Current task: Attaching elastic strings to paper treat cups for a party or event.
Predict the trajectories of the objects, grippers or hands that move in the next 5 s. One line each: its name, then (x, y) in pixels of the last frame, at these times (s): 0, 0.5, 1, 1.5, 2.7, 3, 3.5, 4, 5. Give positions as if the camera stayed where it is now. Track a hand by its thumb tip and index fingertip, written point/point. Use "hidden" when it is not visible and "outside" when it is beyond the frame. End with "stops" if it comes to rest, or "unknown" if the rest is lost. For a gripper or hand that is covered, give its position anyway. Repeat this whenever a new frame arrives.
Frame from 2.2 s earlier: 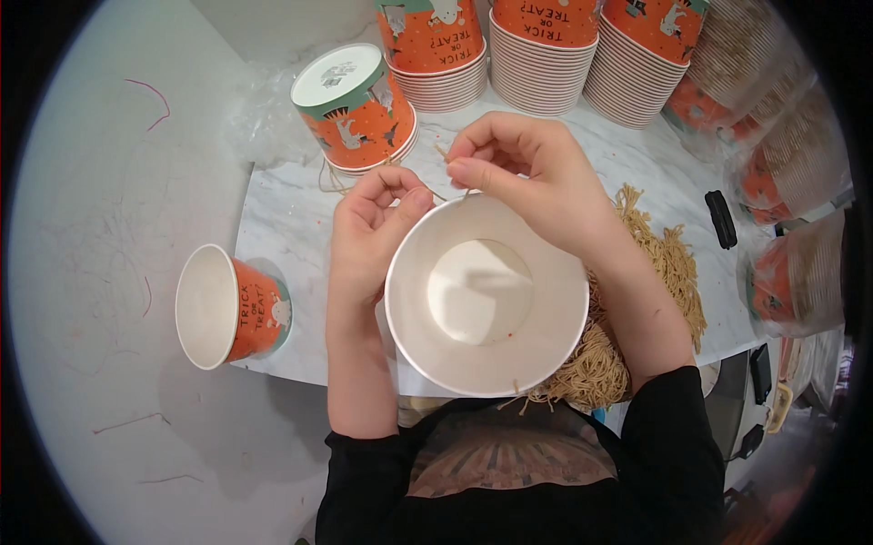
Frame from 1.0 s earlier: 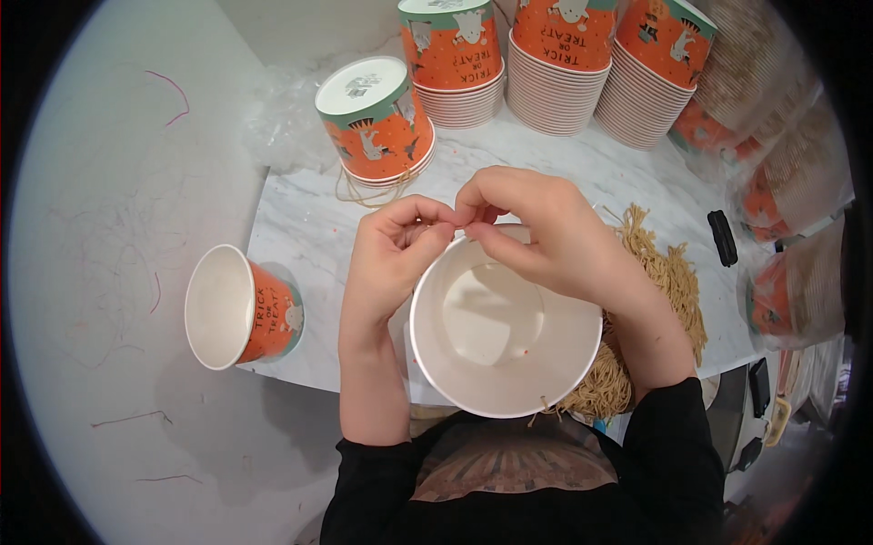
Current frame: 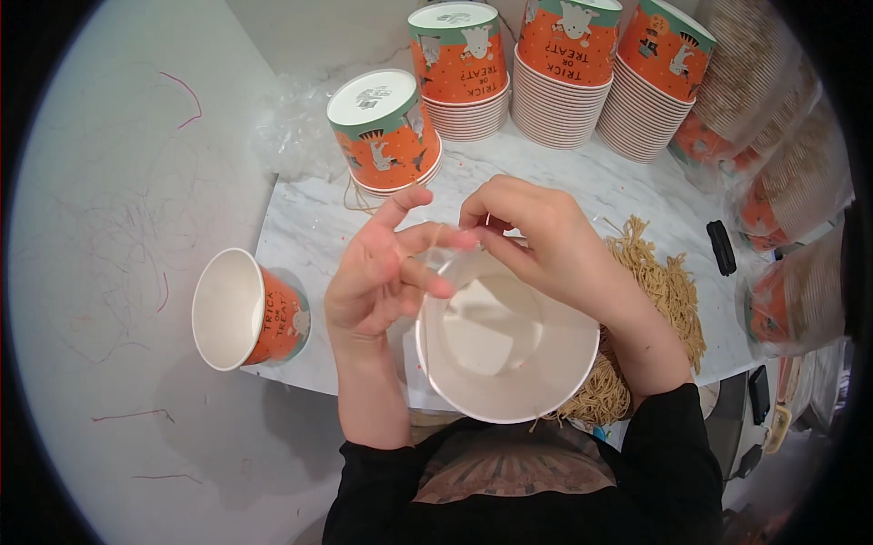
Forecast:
orange paper treat cup with white interior: (506, 328) (503, 332) (503, 332) (496, 329) (486, 330) (479, 325) (475, 327) (475, 328) (480, 323)
tan elastic string: (434, 259) (418, 309) (414, 317) (417, 345) (424, 319) (413, 320) (414, 302) stops
left hand: (404, 257)/(427, 196) (438, 233)/(423, 202) (445, 250)/(447, 223) (413, 267)/(409, 236) (441, 247)/(431, 240) (439, 240)/(438, 225) (433, 223)/(436, 217) (434, 224)/(435, 213) (438, 223)/(429, 212)
right hand: (484, 233)/(481, 222) (479, 232)/(476, 203) (474, 235)/(475, 213) (473, 234)/(469, 219) (467, 239)/(471, 224) (466, 241)/(464, 223) (451, 254)/(460, 226) (458, 242)/(458, 228) (462, 228)/(470, 216)

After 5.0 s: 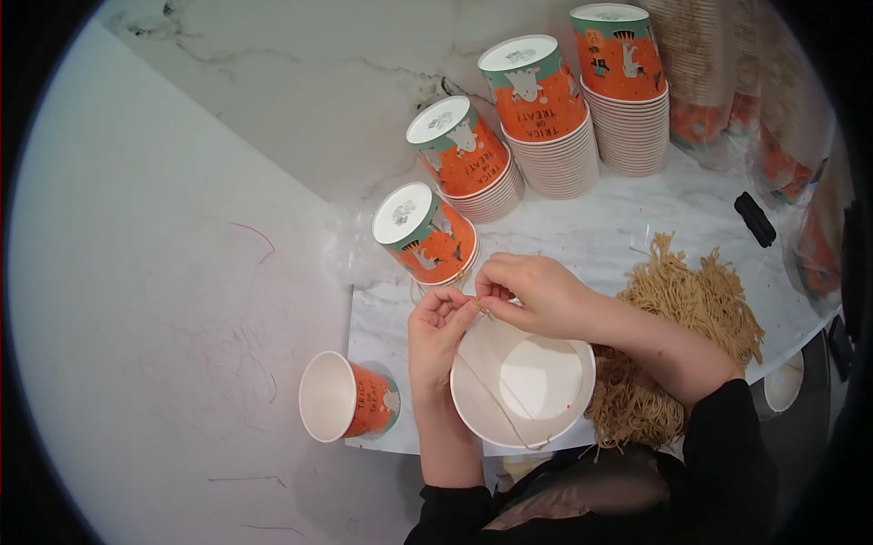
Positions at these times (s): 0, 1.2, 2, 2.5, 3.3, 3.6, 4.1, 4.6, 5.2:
tan elastic string: (469, 368) (474, 373) (468, 375) (467, 373) (475, 367) (482, 365) stops
left hand: (474, 305)/(465, 297) (478, 310)/(480, 304) (470, 314)/(466, 311) (463, 307)/(458, 310) (470, 297)/(476, 296) (469, 294)/(474, 289) (474, 290)/(482, 285) (478, 288)/(480, 286) (481, 289)/(489, 293)

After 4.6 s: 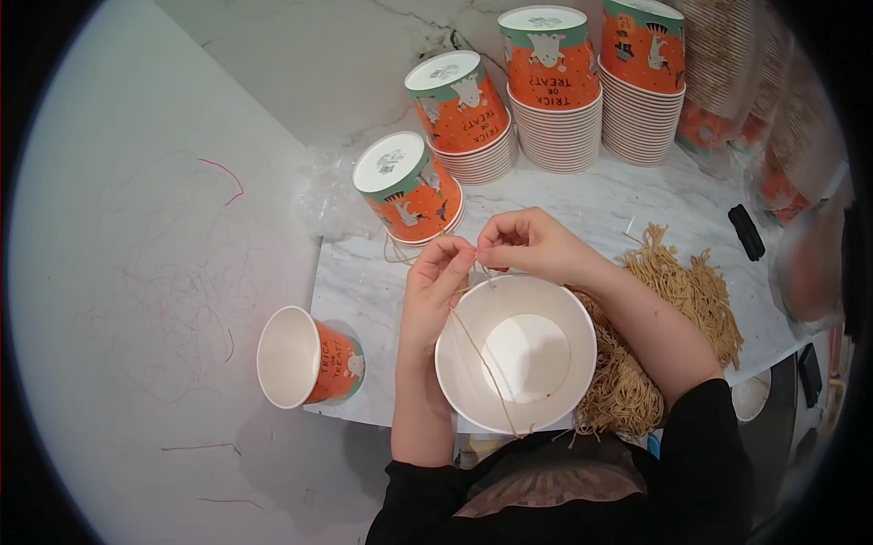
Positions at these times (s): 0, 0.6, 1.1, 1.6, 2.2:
left hand: (467, 250)/(470, 248) (470, 251)/(477, 257) (435, 244)/(443, 254) (443, 243)/(453, 253) (438, 241)/(449, 249)

